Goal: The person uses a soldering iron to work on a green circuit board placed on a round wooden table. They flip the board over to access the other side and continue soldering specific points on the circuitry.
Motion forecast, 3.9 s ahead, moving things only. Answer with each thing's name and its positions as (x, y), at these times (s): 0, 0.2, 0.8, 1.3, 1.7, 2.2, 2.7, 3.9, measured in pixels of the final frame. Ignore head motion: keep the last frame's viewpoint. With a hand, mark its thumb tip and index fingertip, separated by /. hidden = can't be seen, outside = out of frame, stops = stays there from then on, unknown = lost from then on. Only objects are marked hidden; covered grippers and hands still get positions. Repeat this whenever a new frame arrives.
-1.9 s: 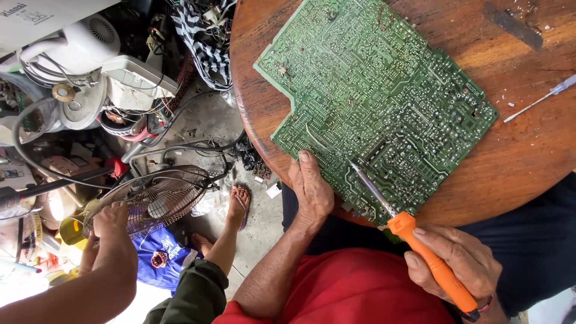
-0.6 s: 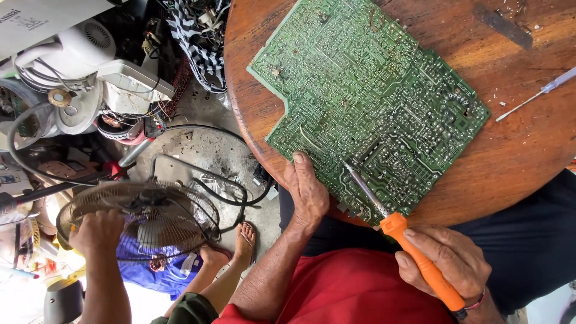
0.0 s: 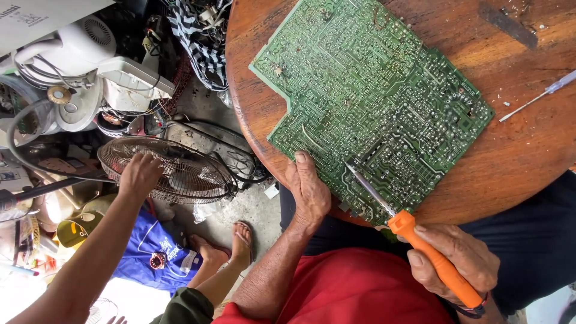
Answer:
orange-handled soldering iron: (411, 236) (411, 236) (409, 236) (411, 236) (409, 234) (412, 235) (403, 235) (395, 233)
left hand: (298, 155)/(303, 179) (297, 155)/(302, 178) (298, 155)/(307, 161) (298, 156)/(305, 177) (300, 157)/(307, 177) (298, 156)/(305, 179) (301, 161)/(309, 166) (301, 157)/(307, 177)
right hand: (414, 249)/(421, 230) (410, 250)/(419, 230) (410, 251)/(418, 231) (410, 251)/(419, 231) (409, 250)/(419, 231) (409, 250)/(421, 235) (399, 250)/(410, 232) (388, 248)/(400, 231)

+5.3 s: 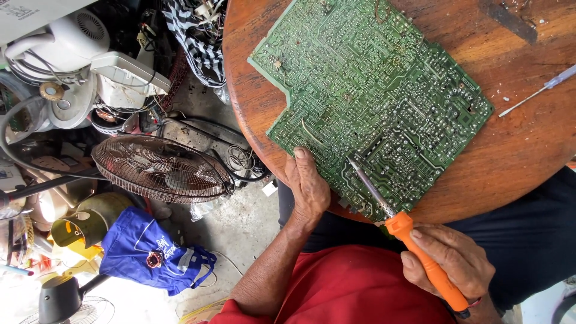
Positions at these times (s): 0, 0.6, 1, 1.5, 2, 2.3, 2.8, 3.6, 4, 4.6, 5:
orange-handled soldering iron: (407, 235) (402, 232) (401, 234) (399, 231) (402, 232) (415, 230) (418, 208) (423, 225) (414, 233) (413, 234) (420, 233)
left hand: (298, 153)/(305, 173) (298, 154)/(308, 164) (298, 154)/(309, 160) (297, 153)/(306, 172) (297, 153)/(303, 160) (298, 153)/(308, 168) (348, 189)/(324, 143) (342, 178)/(323, 135) (312, 157)/(294, 151) (317, 172)/(307, 159) (318, 172)/(307, 161)
right hand: (405, 251)/(416, 235) (398, 248)/(409, 230) (397, 249)/(409, 232) (395, 247)/(407, 230) (398, 246)/(410, 230) (417, 246)/(423, 225) (395, 243)/(413, 231) (412, 252)/(429, 235) (410, 255)/(422, 238) (412, 254)/(420, 236) (424, 251)/(429, 233)

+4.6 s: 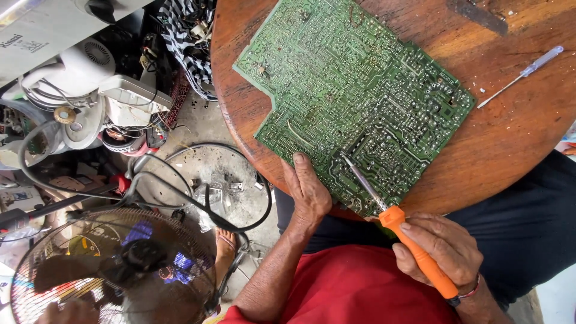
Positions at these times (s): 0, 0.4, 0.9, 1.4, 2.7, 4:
right hand: (398, 245)/(405, 226) (410, 241)/(415, 224) (404, 243)/(410, 224) (407, 246)/(414, 228) (392, 237)/(400, 219) (394, 235)/(401, 216)

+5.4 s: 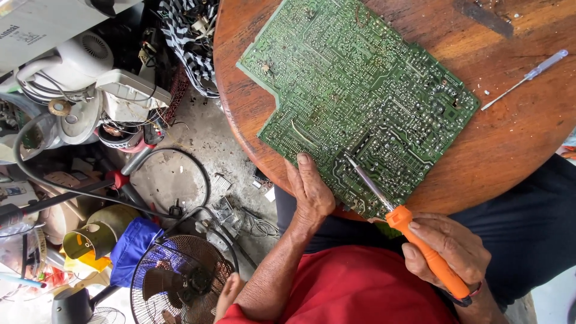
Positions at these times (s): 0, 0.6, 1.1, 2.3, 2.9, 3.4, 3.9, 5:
green circuit board: (356, 103) (357, 103) (357, 103) (357, 104) (357, 104) (357, 104) (360, 107) (454, 48)
orange-handled soldering iron: (405, 226) (404, 226) (407, 228) (405, 226) (406, 226) (400, 221) (423, 217) outside
left hand: (309, 173)/(305, 167) (308, 175)/(306, 168) (308, 171)/(305, 168) (309, 172)/(305, 168) (311, 174)/(305, 167) (313, 169)/(304, 164) (305, 165)/(292, 151) (468, 94)/(447, 70)
right hand: (407, 245)/(415, 228) (404, 244)/(413, 227) (406, 247)/(415, 229) (406, 244)/(412, 226) (406, 244)/(414, 227) (399, 237)/(406, 219) (397, 249)/(417, 237) (565, 168)/outside

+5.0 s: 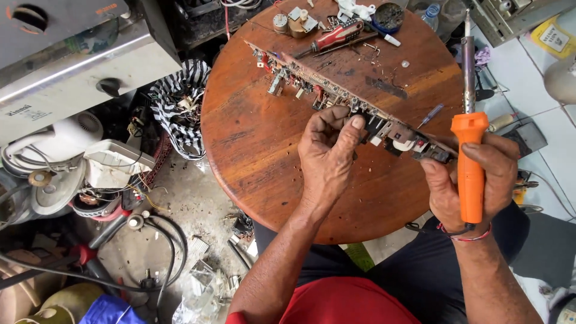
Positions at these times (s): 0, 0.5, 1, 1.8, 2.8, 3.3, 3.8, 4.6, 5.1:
green circuit board: (347, 101) (351, 100) (327, 133) (296, 151) (303, 149) stops
orange-handled soldering iron: (470, 131) (480, 119) (423, 177) (340, 220) (360, 239) (356, 240) stops
left hand: (357, 124)/(347, 113) (361, 119)/(353, 112) (326, 159)/(321, 157) (273, 200)/(272, 205) (284, 196)/(271, 208) (286, 198)/(269, 212) (285, 196)/(277, 188) (285, 195)/(275, 184) (285, 197)/(269, 210)
right hand: (430, 165)/(471, 148) (440, 155)/(481, 138) (393, 206)/(421, 196) (332, 242)/(333, 239) (360, 261)/(370, 242) (356, 258)/(361, 242) (356, 258)/(361, 240) (359, 259)/(363, 243) (355, 258)/(358, 242)

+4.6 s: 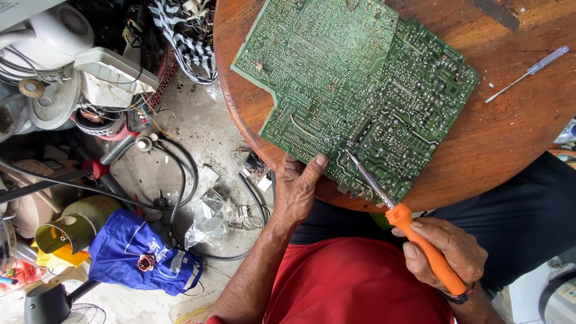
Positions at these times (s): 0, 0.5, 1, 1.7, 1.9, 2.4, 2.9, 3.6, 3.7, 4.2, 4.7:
green circuit board: (353, 95) (353, 95) (351, 94) (351, 94) (351, 94) (352, 94) (350, 93) (357, 87) (357, 88) (374, 101) (426, 42)
orange-handled soldering iron: (405, 223) (402, 224) (403, 225) (394, 218) (395, 218) (398, 215) (394, 217) (402, 182) (401, 184) (468, 194) outside
left hand: (322, 156)/(310, 139) (321, 157)/(298, 169) (324, 159)/(314, 159) (325, 159)/(304, 171) (325, 158)/(316, 152) (324, 158)/(312, 154) (325, 158)/(315, 145) (327, 155)/(315, 137) (325, 160)/(315, 144) (340, 175)/(336, 138) (421, 100)/(383, 66)
right hand: (405, 246)/(413, 228) (400, 245)/(408, 227) (401, 245)/(410, 228) (393, 237)/(402, 218) (393, 237)/(401, 218) (398, 237)/(407, 218) (392, 236)/(400, 220) (372, 208)/(396, 207) (374, 205)/(395, 206) (430, 220)/(458, 232) (498, 164)/(569, 165)

